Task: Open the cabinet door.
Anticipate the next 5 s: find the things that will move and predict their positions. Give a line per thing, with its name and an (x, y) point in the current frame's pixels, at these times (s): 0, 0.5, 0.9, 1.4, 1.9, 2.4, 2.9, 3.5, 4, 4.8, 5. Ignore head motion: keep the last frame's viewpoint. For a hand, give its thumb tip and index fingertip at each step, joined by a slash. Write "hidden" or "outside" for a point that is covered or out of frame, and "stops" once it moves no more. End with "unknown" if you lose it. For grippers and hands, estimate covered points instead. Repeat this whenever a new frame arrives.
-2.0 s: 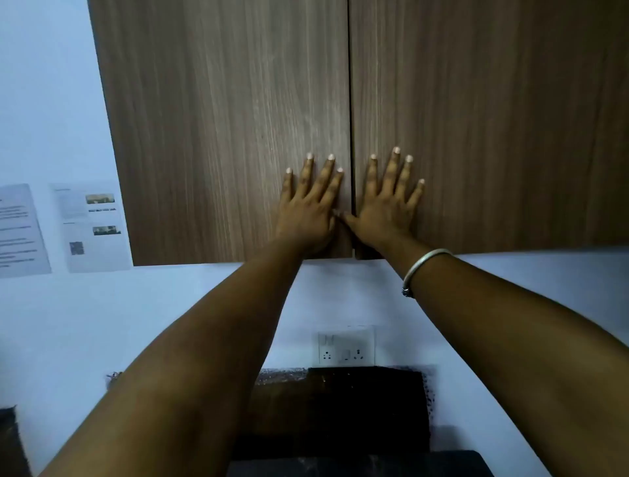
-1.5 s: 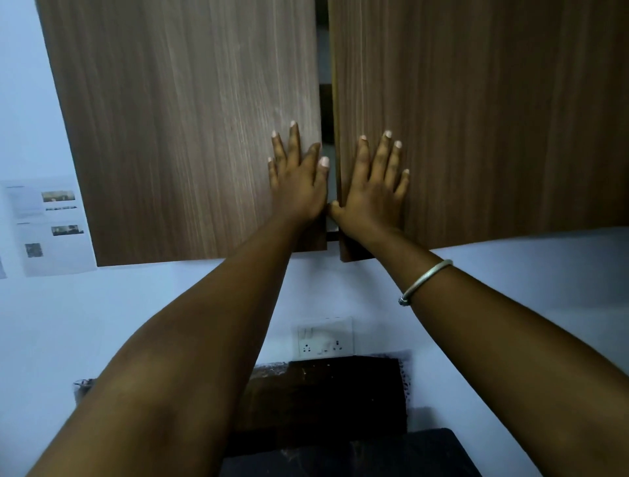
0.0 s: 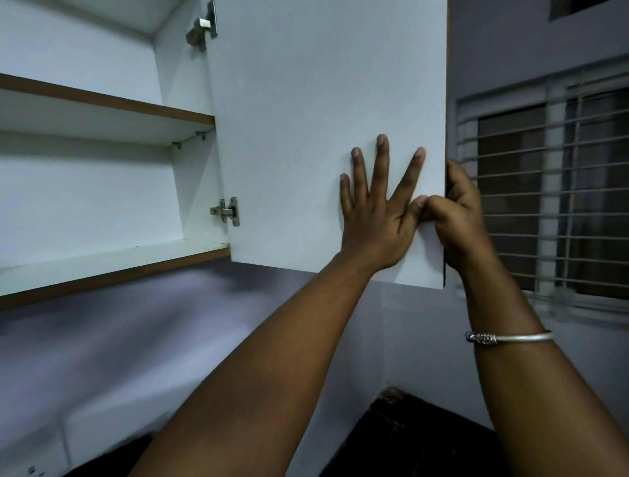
wooden cabinet door with white inside: (334, 133) (331, 138) (147, 151) (147, 151) (147, 151) hidden hidden hidden hidden hidden hidden
left hand: (424, 196)/(411, 154) (410, 191)/(408, 150) (243, 167)/(242, 125) outside outside unknown
right hand: (423, 201)/(422, 161) (416, 196)/(446, 143) (262, 184)/(261, 139) outside outside unknown

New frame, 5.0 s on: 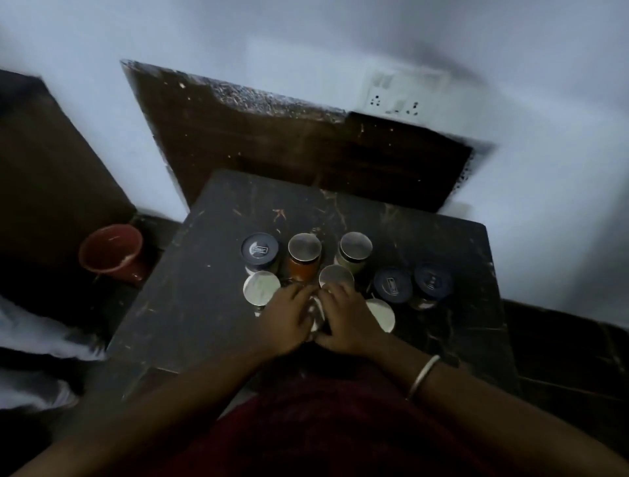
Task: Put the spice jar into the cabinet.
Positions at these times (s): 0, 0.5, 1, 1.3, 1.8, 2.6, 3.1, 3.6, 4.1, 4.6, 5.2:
black pepper jar with silver lid: (316, 317) (319, 296) (364, 234) (398, 209) (430, 38) outside outside outside outside stops
left hand: (313, 314)/(317, 290) (325, 299)/(319, 263) (359, 198)/(355, 182) (367, 143)/(383, 145) outside outside outside outside outside (336, 30)/outside (352, 327)/(356, 311)
right hand: (310, 329)/(317, 298) (320, 321)/(332, 267) (335, 269)/(386, 188) (366, 254)/(424, 163) (444, 75)/outside outside outside outside outside outside (354, 342)/(361, 302)

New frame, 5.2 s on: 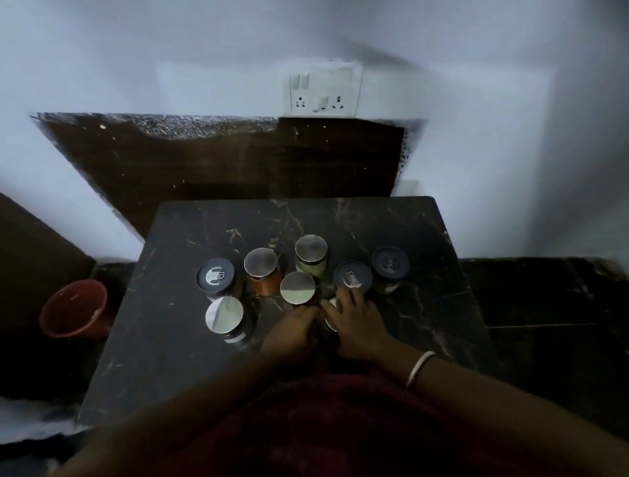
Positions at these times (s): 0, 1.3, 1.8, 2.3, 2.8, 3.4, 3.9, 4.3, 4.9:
cinnamon jar with silver lid: (335, 320) (324, 174) (327, 135) hidden outside outside stops
left hand: (320, 329)/(323, 313) (286, 67)/(323, 77) (284, 22)/(332, 39) unknown
right hand: (326, 343)/(326, 302) (343, 115)/(328, 40) (372, 56)/outside unknown

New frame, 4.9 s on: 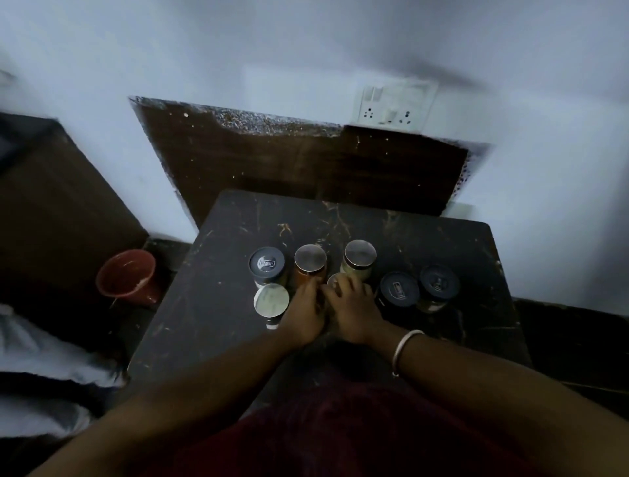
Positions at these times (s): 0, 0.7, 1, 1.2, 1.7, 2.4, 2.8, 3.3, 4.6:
cinnamon jar with silver lid: (335, 293) (354, 247) (392, 182) (415, 164) (418, 141) outside outside outside hidden
left hand: (323, 305)/(328, 288) (332, 211)/(347, 213) (362, 120)/(382, 132) (374, 91)/(415, 99) (385, 55)/(419, 68) outside outside outside (368, 288)/(373, 291)
right hand: (327, 322)/(322, 286) (345, 216)/(344, 205) (432, 108)/(405, 107) (475, 71)/(445, 63) (482, 37)/(452, 21) outside outside outside (383, 293)/(396, 258)

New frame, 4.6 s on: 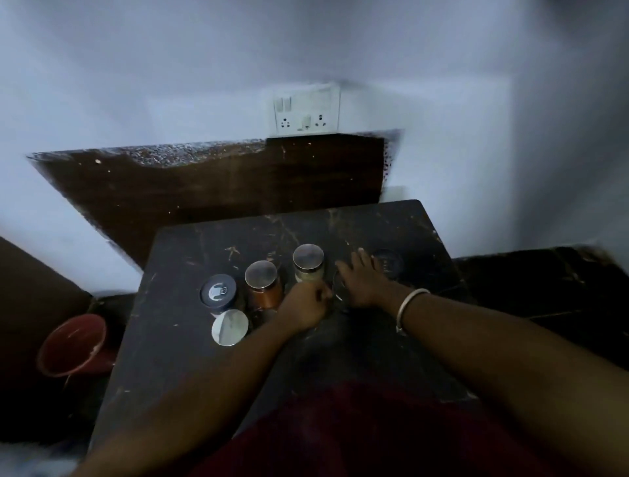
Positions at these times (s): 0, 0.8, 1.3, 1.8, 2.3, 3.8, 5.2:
black pepper jar with grey lid: (348, 287) (324, 180) (309, 59) outside outside hidden outside
coriander powder jar with grey lid: (388, 267) (388, 267) (388, 267) (388, 267) (388, 267) (388, 267) (329, 138)
left hand: (319, 288)/(325, 290) (303, 155)/(351, 164) (283, 59)/(332, 72) outside outside (303, 83)/(312, 83) (268, 77)/(332, 95)
right hand: (335, 288)/(341, 252) (351, 172)/(322, 145) (359, 47)/outside outside outside (337, 148)/(337, 146) (347, 61)/(331, 98)

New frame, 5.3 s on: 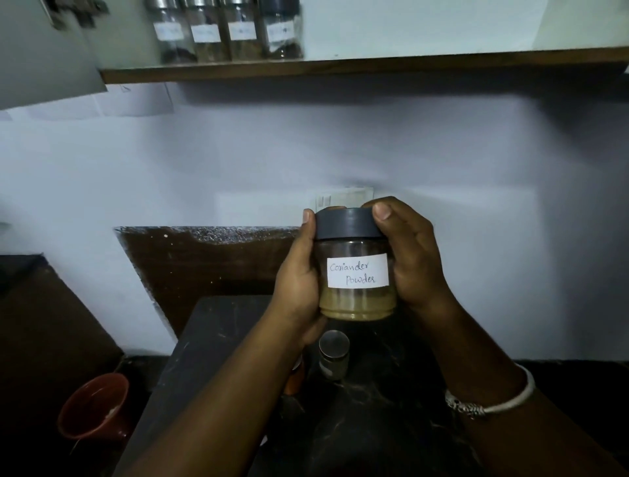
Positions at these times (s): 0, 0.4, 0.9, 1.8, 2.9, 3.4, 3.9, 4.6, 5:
coriander powder jar with grey lid: (355, 265) (336, 220) outside (319, 18) hidden hidden hidden (314, 50) (314, 50)
fennel jar with silver lid: (334, 354) (334, 354) (334, 354) (334, 354) (334, 354) (334, 354) (331, 384) (341, 241) (350, 240)
left hand: (313, 213)/(360, 223) (291, 174)/(347, 188) outside (285, 38)/(289, 51) unknown
right hand: (375, 206)/(358, 225) (361, 185)/(348, 173) outside (304, 30)/outside unknown

